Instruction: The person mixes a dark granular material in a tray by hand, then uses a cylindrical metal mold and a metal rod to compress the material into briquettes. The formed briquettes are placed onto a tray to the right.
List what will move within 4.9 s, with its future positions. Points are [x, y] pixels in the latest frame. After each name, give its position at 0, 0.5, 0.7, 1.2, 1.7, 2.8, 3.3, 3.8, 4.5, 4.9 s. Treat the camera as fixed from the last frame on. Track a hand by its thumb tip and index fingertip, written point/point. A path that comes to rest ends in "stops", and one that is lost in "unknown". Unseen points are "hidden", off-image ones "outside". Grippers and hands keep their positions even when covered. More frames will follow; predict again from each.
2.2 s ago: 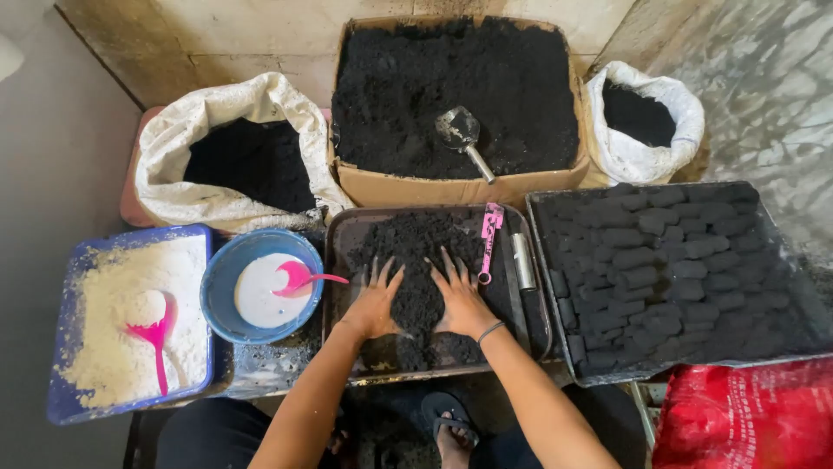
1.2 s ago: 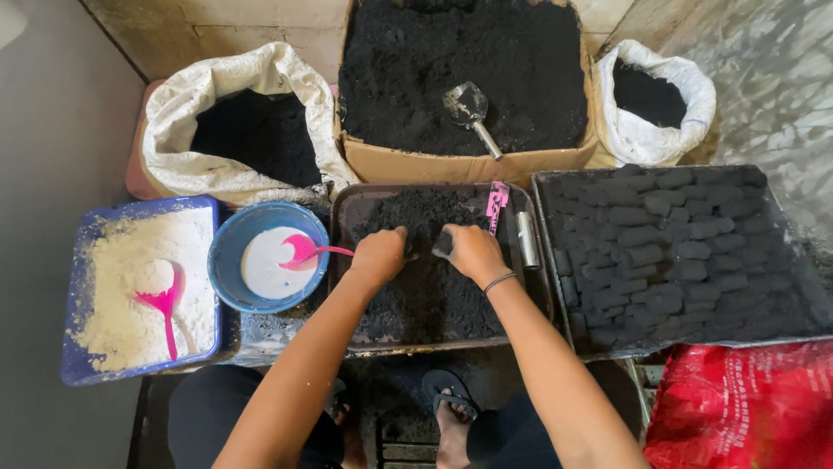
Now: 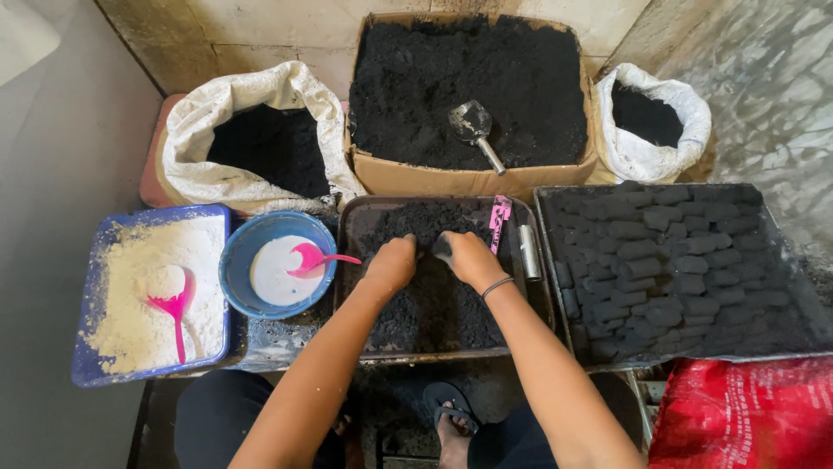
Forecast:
left hand: [409, 261]/[408, 245] [407, 254]/[411, 237] [412, 250]/[416, 243] [430, 316]/[402, 246] [415, 311]/[409, 236] [395, 274]/[405, 249] [401, 270]/[405, 239] [407, 260]/[407, 252] [424, 269]/[426, 239] [415, 253]/[421, 245]
right hand: [449, 257]/[446, 241] [450, 250]/[443, 233] [443, 246]/[440, 226] [450, 319]/[458, 239] [434, 317]/[451, 240] [455, 277]/[454, 244] [443, 270]/[450, 238] [440, 264]/[444, 251] [451, 254]/[442, 234] [446, 251]/[444, 239]

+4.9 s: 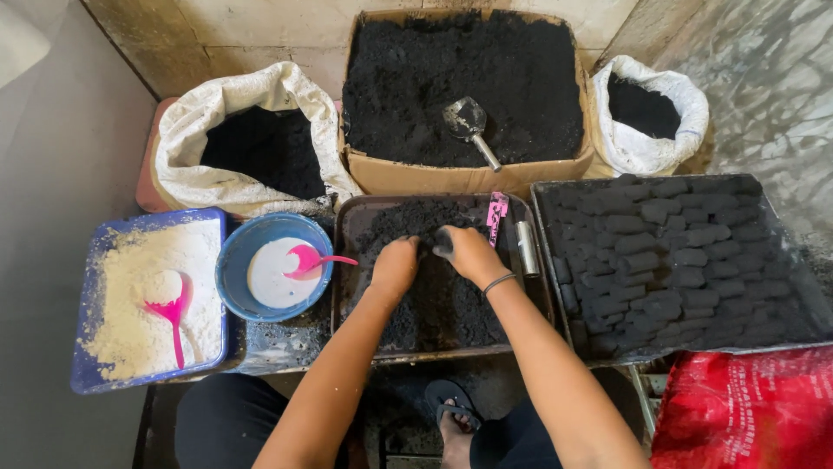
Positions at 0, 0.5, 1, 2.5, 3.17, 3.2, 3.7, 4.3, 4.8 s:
left hand: [411, 252]/[416, 244] [419, 275]/[400, 240] [389, 341]/[369, 274] [405, 285]/[408, 248] [398, 265]/[401, 242] [400, 265]/[401, 242] [405, 255]/[404, 248] [408, 253]/[409, 245] [411, 248]/[411, 232]
right hand: [441, 250]/[438, 238] [438, 249]/[437, 236] [448, 280]/[456, 232] [443, 294]/[438, 244] [446, 260]/[445, 243] [443, 261]/[445, 244] [449, 258]/[445, 244] [448, 252]/[443, 235] [447, 241]/[440, 227]

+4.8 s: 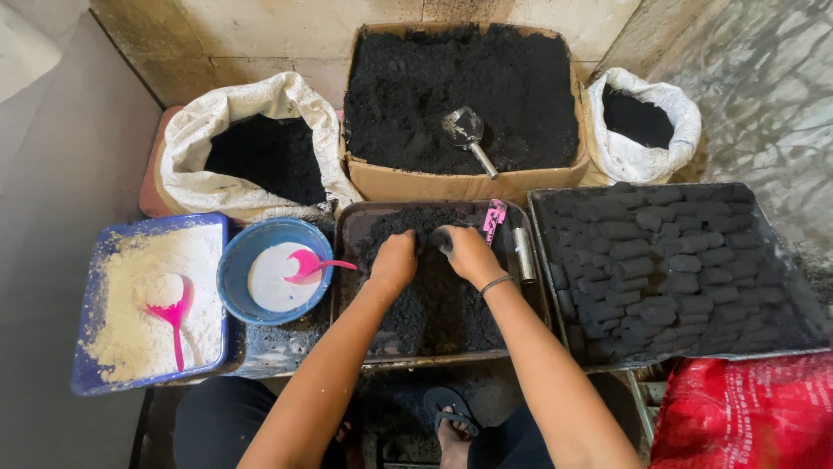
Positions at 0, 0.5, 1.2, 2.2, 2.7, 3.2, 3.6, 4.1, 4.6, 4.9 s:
left hand: [410, 253]/[410, 238] [411, 314]/[396, 265] [417, 318]/[396, 246] [411, 281]/[407, 257] [394, 266]/[396, 255] [397, 266]/[396, 240] [404, 264]/[401, 242] [407, 257]/[408, 237] [432, 298]/[402, 247] [403, 341]/[385, 267]
right hand: [445, 246]/[438, 232] [446, 291]/[452, 245] [424, 323]/[445, 247] [431, 290]/[433, 250] [446, 264]/[443, 252] [447, 257]/[442, 245] [436, 258]/[433, 238] [436, 252]/[431, 239] [432, 247]/[431, 234] [444, 268]/[441, 239]

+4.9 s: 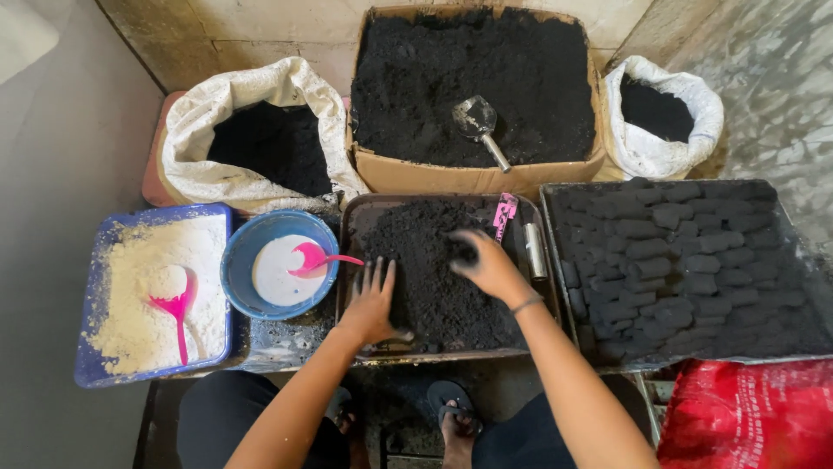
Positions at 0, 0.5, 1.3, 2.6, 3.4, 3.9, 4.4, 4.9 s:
damp black charcoal mixture: [428, 267] [437, 249] [433, 252] [435, 258] [436, 263] [441, 261] stops
left hand: [410, 339]/[393, 263] [420, 313]/[399, 241] [445, 284]/[417, 243] [423, 264]/[413, 227] [428, 259]/[422, 235] [441, 242]/[422, 228] [442, 243]/[409, 236] [428, 235]/[413, 237]
right hand: [454, 266]/[452, 235] [433, 327]/[456, 251] [434, 308]/[445, 253] [447, 255]/[445, 226] [443, 256]/[445, 237] [442, 257]/[452, 237] [447, 267]/[453, 239] [453, 249]/[463, 247]

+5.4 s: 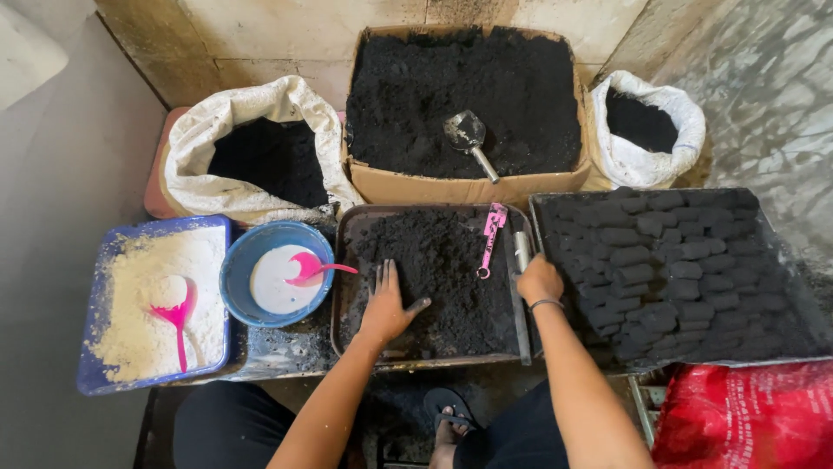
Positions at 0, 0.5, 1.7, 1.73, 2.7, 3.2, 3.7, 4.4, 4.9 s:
cylindrical metal mold: [525, 258] [470, 294] [438, 297] [433, 299] [444, 301] [437, 285] [439, 281] stops
left hand: [430, 300]/[393, 262] [425, 351]/[401, 282] [447, 309]/[440, 276] [448, 309]/[440, 277] [420, 334]/[421, 309] [439, 294]/[432, 271] stops
right hand: [525, 274]/[536, 265] [480, 303]/[486, 281] [462, 287]/[458, 291] [458, 286]/[460, 289] [434, 311]/[440, 289] [440, 302]/[440, 270] [456, 306]/[459, 262] [457, 267]/[457, 254] [453, 271]/[452, 255]

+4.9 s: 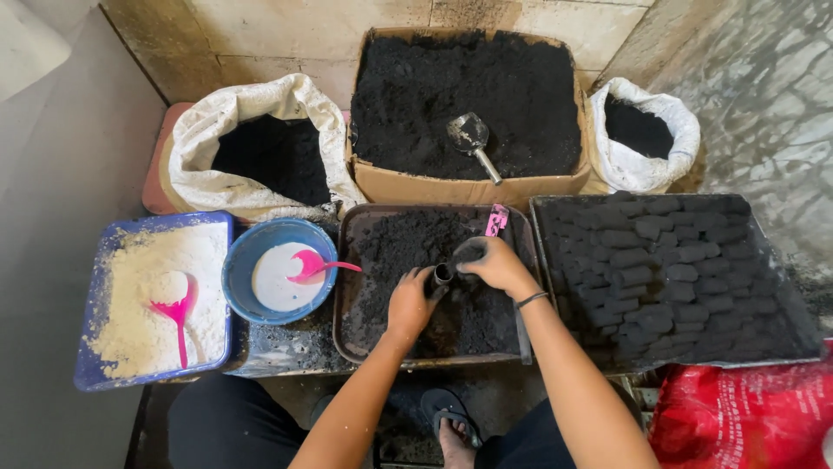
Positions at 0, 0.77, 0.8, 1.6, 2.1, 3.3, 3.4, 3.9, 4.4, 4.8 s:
left hand: [443, 291]/[434, 270] [443, 292]/[434, 271] [443, 292]/[434, 271] [443, 293]/[436, 270] [444, 293]/[434, 272] [441, 293]/[432, 274] [441, 292]/[432, 274] [442, 295]/[433, 276] [435, 299]/[422, 271] [415, 304]/[404, 271]
right hand: [458, 269]/[457, 254] [455, 267]/[450, 241] [455, 266]/[450, 241] [460, 288]/[452, 274] [461, 275]/[456, 252] [459, 287]/[450, 279] [456, 284]/[452, 276] [459, 272]/[453, 253] [440, 290]/[442, 266] [439, 288]/[441, 268]

